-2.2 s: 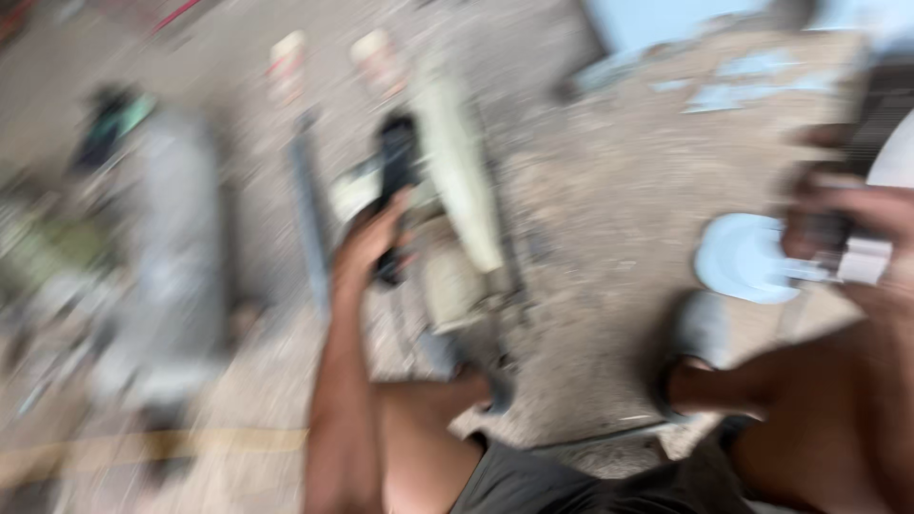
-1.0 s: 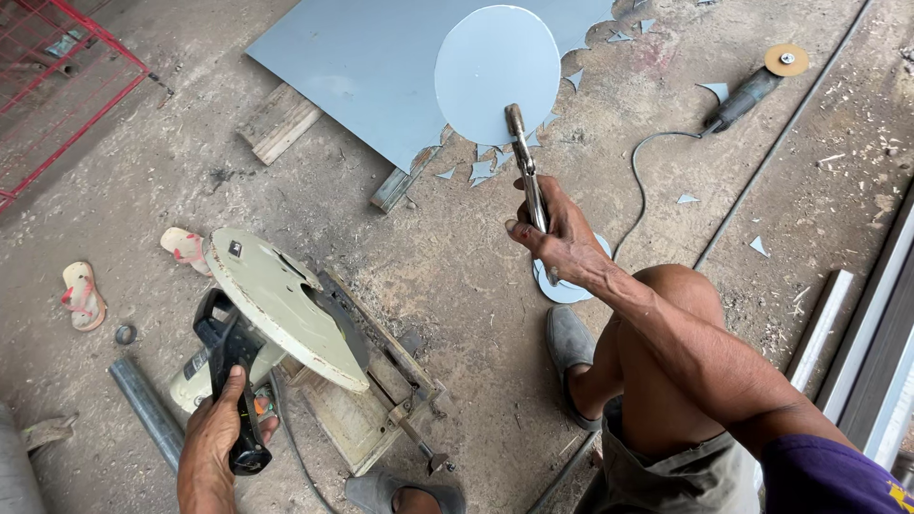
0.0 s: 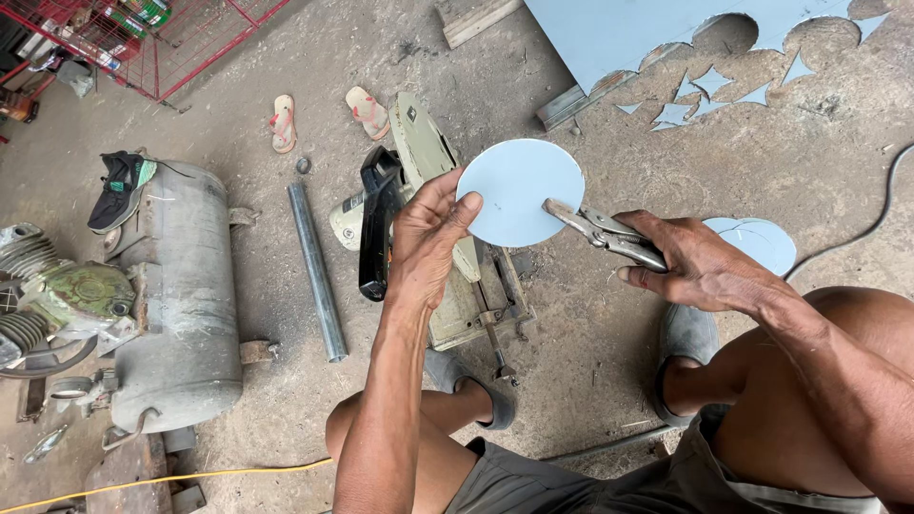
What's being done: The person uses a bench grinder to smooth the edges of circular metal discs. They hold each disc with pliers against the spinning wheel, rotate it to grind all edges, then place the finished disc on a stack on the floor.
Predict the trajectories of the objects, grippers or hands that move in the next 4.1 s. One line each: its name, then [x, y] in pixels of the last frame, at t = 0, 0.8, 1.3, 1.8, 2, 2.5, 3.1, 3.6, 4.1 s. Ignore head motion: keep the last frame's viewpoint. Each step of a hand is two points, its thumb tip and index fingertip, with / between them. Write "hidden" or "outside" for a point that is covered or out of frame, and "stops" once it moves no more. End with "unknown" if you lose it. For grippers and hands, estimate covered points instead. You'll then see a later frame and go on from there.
light blue metal disc: [520, 193] [542, 186] [497, 257] [496, 268] [492, 258] [509, 274] [568, 316] [559, 330] [548, 332]
steel locking pliers: [614, 236] [605, 223] [527, 296] [539, 320] [533, 315] [557, 322] [631, 408] [626, 411] [616, 402]
left hand: [471, 198]/[467, 175] [384, 213]/[354, 228] [397, 250]/[380, 249] [391, 241]/[380, 248] [387, 238]/[381, 251] [376, 229]/[360, 250] [467, 284]/[497, 286] [507, 305]/[513, 302] [521, 315]/[521, 287]
right hand: [621, 279]/[612, 223] [619, 256]/[619, 245] [524, 305]/[517, 294] [536, 338]/[531, 326] [526, 329]/[524, 319] [549, 336]/[553, 319] [651, 447]/[625, 416] [639, 449]/[606, 409] [611, 432]/[596, 399]

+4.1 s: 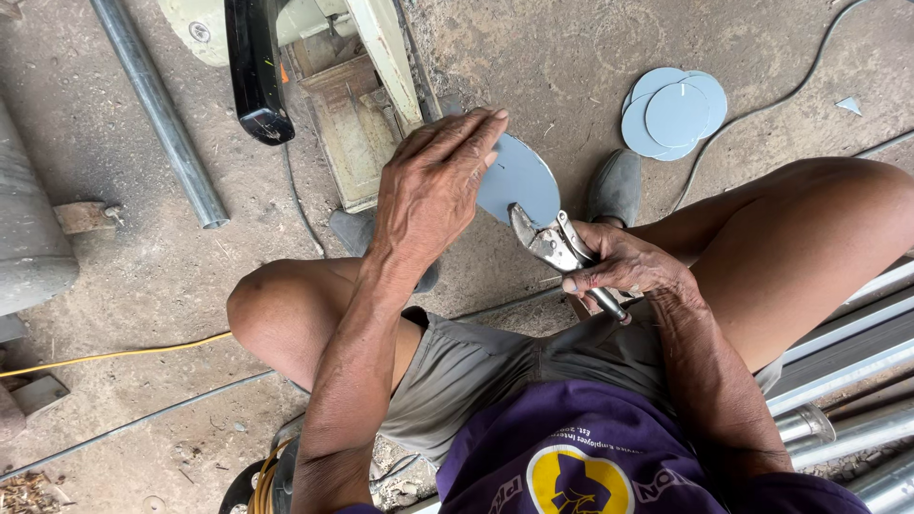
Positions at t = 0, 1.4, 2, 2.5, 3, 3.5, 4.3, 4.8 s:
light blue metal disc: [511, 180] [444, 92] [430, 92] [418, 96] [425, 70] [418, 88] [445, 94] [402, 142]
steel locking pliers: [567, 257] [492, 157] [475, 149] [456, 162] [435, 131] [471, 157] [487, 162] [432, 191]
left hand: [487, 157]/[495, 116] [258, 31]/[267, 62] [264, 17]/[257, 39] [264, 20]/[262, 45] [264, 19]/[264, 41] stops
right hand: [561, 286]/[545, 254] [490, 158]/[480, 149] [472, 164]/[472, 145] [453, 177]/[456, 161] [426, 157]/[433, 137] [466, 174]/[466, 156] [476, 179]/[477, 163] [425, 203]/[433, 195]

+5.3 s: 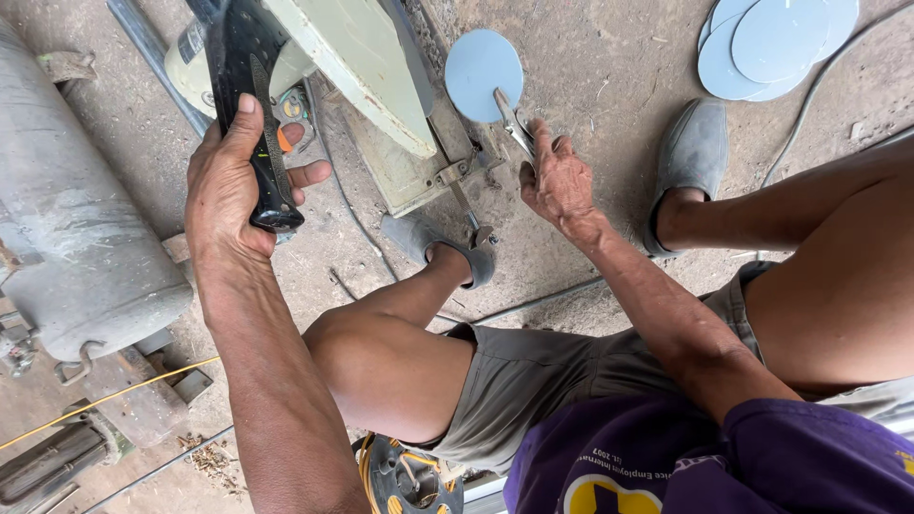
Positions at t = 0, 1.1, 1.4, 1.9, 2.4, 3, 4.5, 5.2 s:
light blue metal disc: [483, 76] [509, 88] outside [581, 80] [552, 137] [564, 142] [584, 235] [638, 3]
steel locking pliers: [521, 137] [576, 135] [722, 92] [668, 172] [656, 178] [703, 165] [744, 188] [691, 142]
left hand: [245, 95]/[260, 95] [183, 80]/[180, 100] [372, 110]/[356, 72] [505, 108]/[507, 73] [542, 156]/[522, 95] [552, 194]/[556, 187] [523, 175]/[530, 174] [510, 156]/[522, 134]
right hand: [531, 167]/[539, 127] [566, 167]/[585, 150] [697, 155]/[696, 139] [649, 210]/[655, 192] [651, 215]/[686, 173] [696, 192]/[745, 154] [769, 155]/[786, 164] [657, 180]/[703, 158]

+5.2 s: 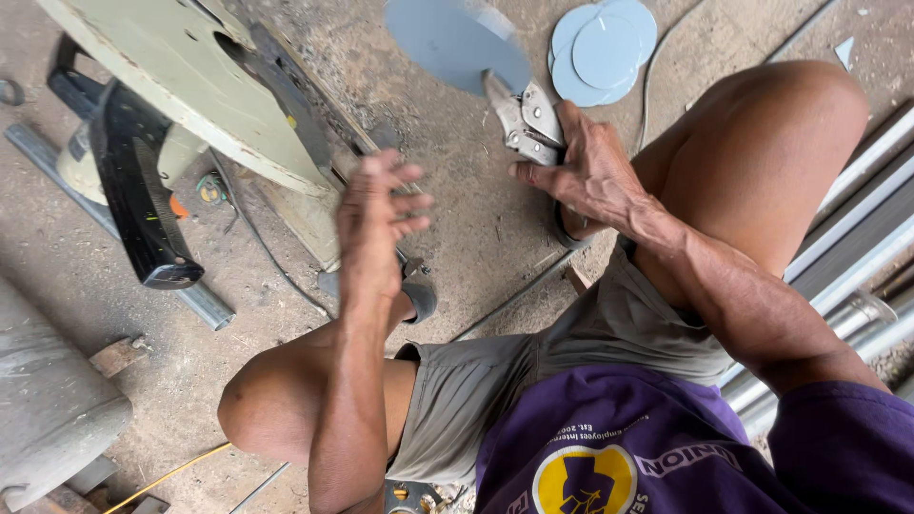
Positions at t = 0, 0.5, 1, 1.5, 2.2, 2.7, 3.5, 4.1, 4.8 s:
light blue metal disc: [457, 36] [427, 108] [429, 146] [431, 187] outside outside [417, 126] [408, 135] [431, 115]
steel locking pliers: [536, 131] [521, 161] [524, 214] [523, 199] [533, 102] [520, 113] [526, 195] [544, 230] [529, 212]
left hand: [380, 165]/[398, 153] [459, 170]/[415, 126] [467, 209]/[459, 204] [424, 172]/[403, 149] [521, 201]/[518, 209] [530, 203]/[535, 233] [404, 149]/[347, 100] [351, 151]/[352, 120] [392, 163]/[385, 148]
right hand: [521, 168]/[550, 142] [518, 191]/[535, 154] [544, 238]/[537, 193] [532, 230]/[538, 188] [501, 112]/[516, 129] [491, 131]/[508, 131] [528, 229]/[520, 190] [549, 254]/[500, 217] [519, 236]/[496, 212]

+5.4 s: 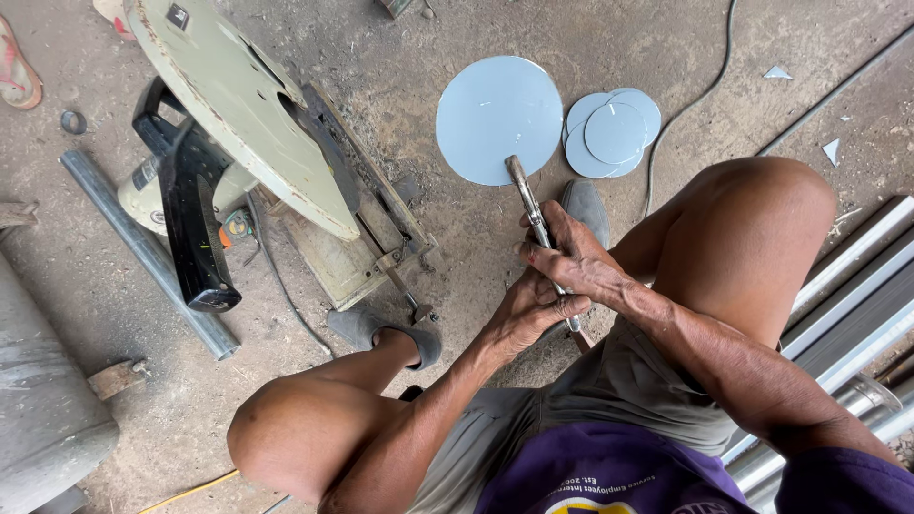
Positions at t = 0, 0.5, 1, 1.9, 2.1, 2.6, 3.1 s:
light blue metal disc: [498, 120] [520, 101] [457, 141] [411, 169] [396, 193] [381, 189] [376, 192]
steel locking pliers: [541, 237] [547, 219] [525, 244] [453, 238] [434, 247] [413, 241] [413, 241]
left hand: [587, 305]/[580, 282] [595, 316]/[577, 309] [539, 336]/[514, 326] [207, 205]/[214, 224] stops
right hand: [525, 252]/[528, 229] [535, 243]/[540, 223] [516, 268]/[514, 228] [448, 258]/[443, 231] [433, 264]/[432, 256] [412, 260]/[417, 246] [408, 255]/[411, 240]

